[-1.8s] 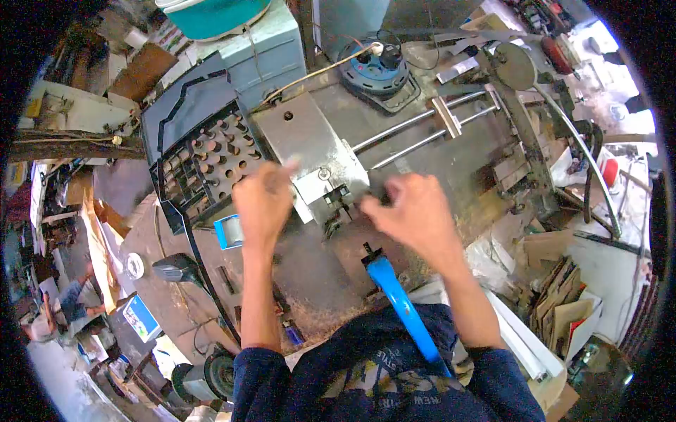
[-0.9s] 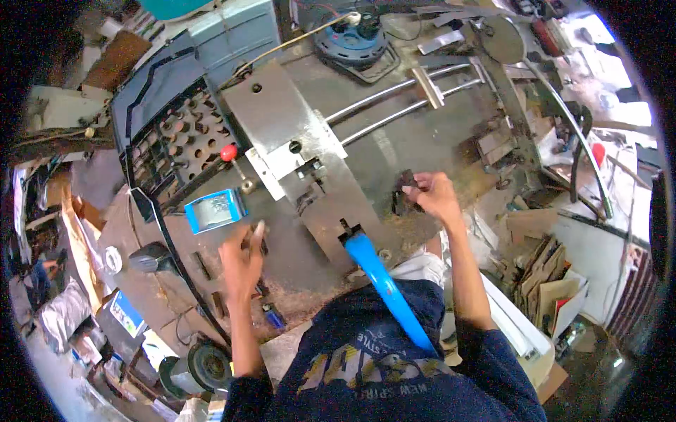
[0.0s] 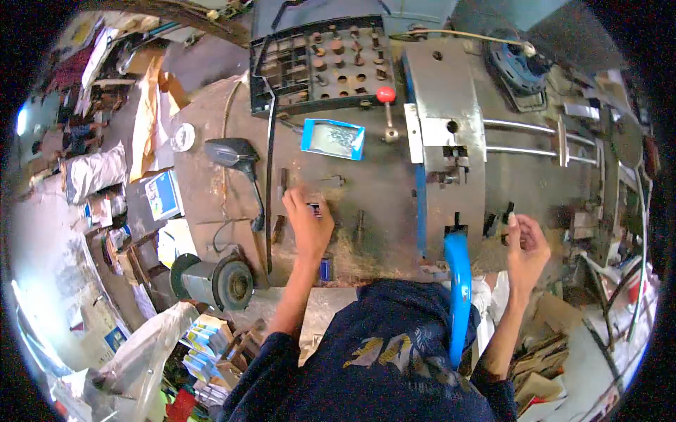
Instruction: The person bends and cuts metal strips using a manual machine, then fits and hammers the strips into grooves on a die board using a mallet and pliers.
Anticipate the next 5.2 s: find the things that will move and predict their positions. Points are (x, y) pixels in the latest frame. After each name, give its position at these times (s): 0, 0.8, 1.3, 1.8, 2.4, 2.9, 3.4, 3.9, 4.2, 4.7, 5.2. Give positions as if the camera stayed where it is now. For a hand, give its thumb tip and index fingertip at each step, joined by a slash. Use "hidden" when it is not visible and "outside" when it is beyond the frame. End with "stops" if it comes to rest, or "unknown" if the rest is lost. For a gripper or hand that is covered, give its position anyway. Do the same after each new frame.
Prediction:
long bent dark metal strip: (258, 65) (258, 65) (258, 65) (258, 65) (258, 65) (258, 64) outside hidden (471, 121) (520, 112) (496, 111)
long blue machine lever: (461, 295) (461, 295) (461, 295) (461, 295) (461, 295) (461, 295) (461, 295) (461, 295) (461, 295) (461, 295) (435, 303)
small lever with red ball knob: (387, 95) (387, 95) (387, 95) (383, 83) (397, 176) stops
grey steel bending die block: (333, 181) (332, 196) (480, 269) (481, 155) (464, 148) (472, 148) (459, 159) stops
left hand: (323, 201)/(311, 187) (328, 163)/(314, 148) (480, 135)/(468, 121) (407, 81)/(398, 79) (393, 192)/(394, 186) (272, 160)/(264, 157) (280, 171)/(277, 164) (365, 144)/(361, 128) (396, 151)/(410, 139) (436, 141)/(449, 132) (425, 138)/(462, 128)
right hand: (514, 219)/(515, 218) (341, 216)/(339, 206) (476, 288)/(494, 277) (488, 171)/(492, 177) (464, 161)/(482, 159) (475, 152)/(491, 147) (304, 156)/(321, 122) unknown

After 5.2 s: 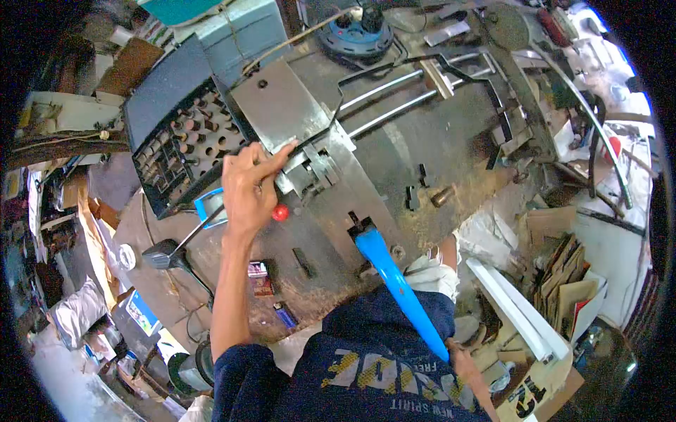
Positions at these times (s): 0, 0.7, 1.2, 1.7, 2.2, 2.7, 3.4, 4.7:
long bent dark metal strip: (341, 95) (338, 104) (337, 103) (337, 104) (336, 103) (330, 102) (325, 96) outside
long blue machine lever: (405, 295) (402, 295) (403, 293) (402, 295) (402, 291) (400, 287) (399, 285) (425, 336)
left hand: (270, 170)/(293, 141) (269, 172)/(294, 144) (271, 171)/(294, 145) (270, 172)/(295, 145) (269, 172)/(295, 145) (271, 168)/(295, 146) (267, 168)/(293, 143) (425, 402)/(433, 392)
right hand: (440, 360)/(449, 348) (428, 350)/(431, 338) (426, 350)/(433, 338) (426, 350)/(434, 341) (423, 347)/(439, 332) (420, 348)/(437, 332) (422, 344)/(431, 339) (458, 419)/(460, 411)

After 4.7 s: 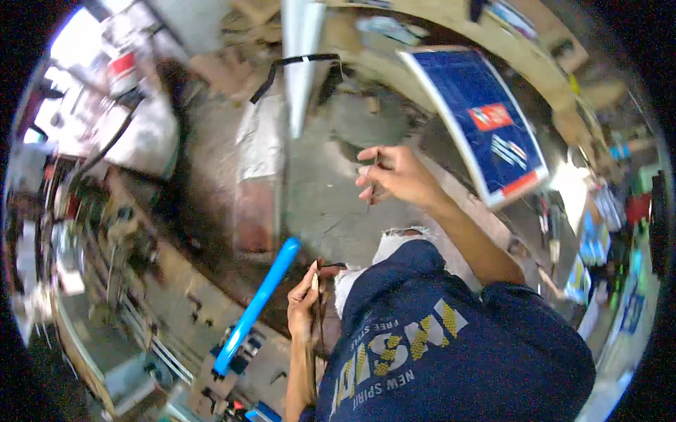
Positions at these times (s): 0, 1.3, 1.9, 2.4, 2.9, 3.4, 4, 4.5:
long bent dark metal strip: (371, 198) (517, 196) (514, 193) (438, 200) (184, 382) (206, 371) (201, 363) (201, 363)
long blue machine lever: (257, 306) (257, 306) (257, 306) (257, 306) (240, 328) (254, 313) (221, 357) (221, 357)
small lever with red ball knob: (237, 404) (237, 404) (237, 404) (237, 404) (237, 404) (237, 404) (225, 421) hidden
left hand: (318, 284)/(317, 261) (479, 194)/(485, 182) (483, 199)/(490, 190) (413, 296)/(412, 282) (249, 407)/(246, 407) (251, 420)/(257, 420) outside/(231, 417) (202, 410)/(197, 401)
right hand: (360, 169)/(358, 160) (522, 188)/(520, 199) (514, 187)/(512, 188) (493, 181)/(469, 172) (253, 307)/(251, 285) (252, 305)/(271, 272) (167, 356)/(167, 343) (201, 324)/(196, 318)

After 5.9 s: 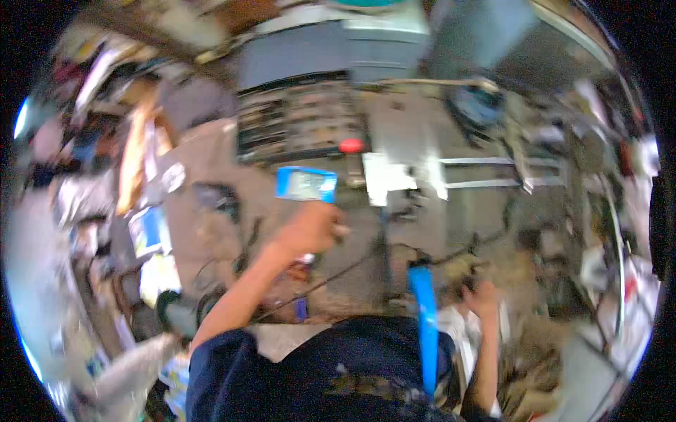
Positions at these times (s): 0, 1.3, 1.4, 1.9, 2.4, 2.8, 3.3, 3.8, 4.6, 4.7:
long bent dark metal strip: (446, 257) (446, 257) (446, 257) (446, 257) (445, 260) (470, 246) (468, 234) (457, 198) stops
small lever with red ball knob: (351, 146) (350, 144) (342, 185) (367, 219) stops
narrow dark steel bending die: (338, 227) (431, 152) (464, 153) (420, 192) (414, 197) stops
left hand: (342, 232)/(337, 229) (362, 139)/(354, 141) (364, 183)/(355, 185) (367, 274)/(358, 254) (360, 263)/(366, 254) (381, 238)/(394, 230) (371, 211)/(381, 200) (386, 180)/(393, 174) stops
right hand: (463, 288)/(476, 286) (440, 165)/(444, 150) (460, 165)/(468, 159) (418, 197)/(437, 195) (453, 265)/(460, 252) (494, 254)/(489, 243) (496, 251)/(490, 237) (443, 349)/(428, 368) (412, 360)/(428, 350) (413, 361)/(428, 351)

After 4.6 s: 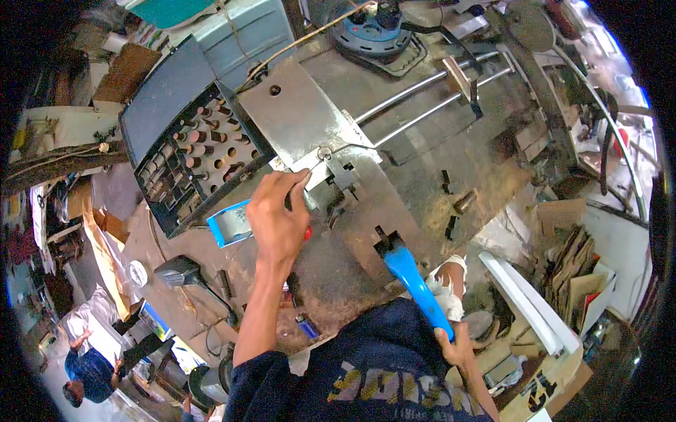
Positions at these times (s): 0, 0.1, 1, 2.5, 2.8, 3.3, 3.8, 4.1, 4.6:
long bent dark metal strip: (389, 158) (390, 156) (394, 138) (388, 123) (379, 126) (370, 109) (391, 106) (389, 112) (391, 120)
left hand: (298, 181)/(302, 169) (298, 184)/(303, 172) (292, 177)/(299, 168) (301, 163)/(304, 159) (300, 171)/(309, 168) (286, 192)/(288, 188) (294, 183)/(297, 177) (298, 181)/(303, 175) (297, 175)/(302, 171)
right hand: (435, 332)/(449, 312) (435, 336)/(448, 315) (435, 333)/(447, 316) (442, 334)/(448, 326) (440, 334)/(445, 329) (436, 334)/(449, 328) (439, 332)/(452, 336) (437, 332)/(448, 330) (436, 327)/(445, 305)

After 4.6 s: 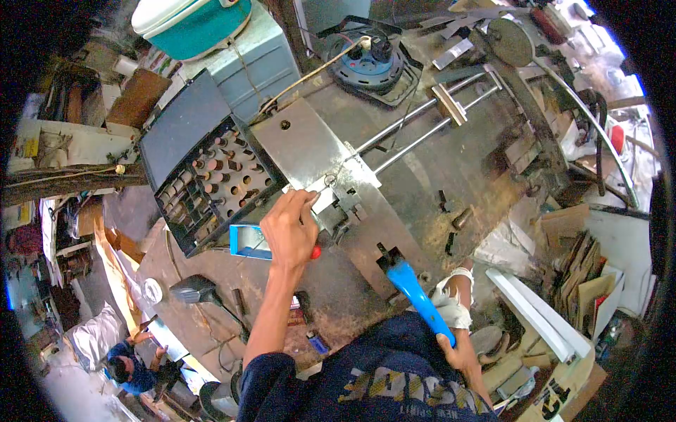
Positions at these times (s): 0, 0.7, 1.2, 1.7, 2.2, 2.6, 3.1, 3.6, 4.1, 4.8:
long bent dark metal strip: (384, 149) (373, 148) (375, 146) (373, 164) (530, 322) outside outside outside outside outside
long blue machine lever: (423, 302) (419, 302) (418, 300) (423, 312) (446, 315) stops
left hand: (307, 199)/(311, 196) (301, 196)/(307, 189) (297, 188)/(305, 180) (291, 190)/(306, 182) (452, 346)/(482, 335) (504, 399)/(503, 405) outside outside outside outside
right hand: (439, 335)/(448, 316) (433, 339)/(442, 331) (433, 335)/(442, 329) (436, 337)/(445, 342) (530, 330)/(522, 299) outside outside outside outside outside

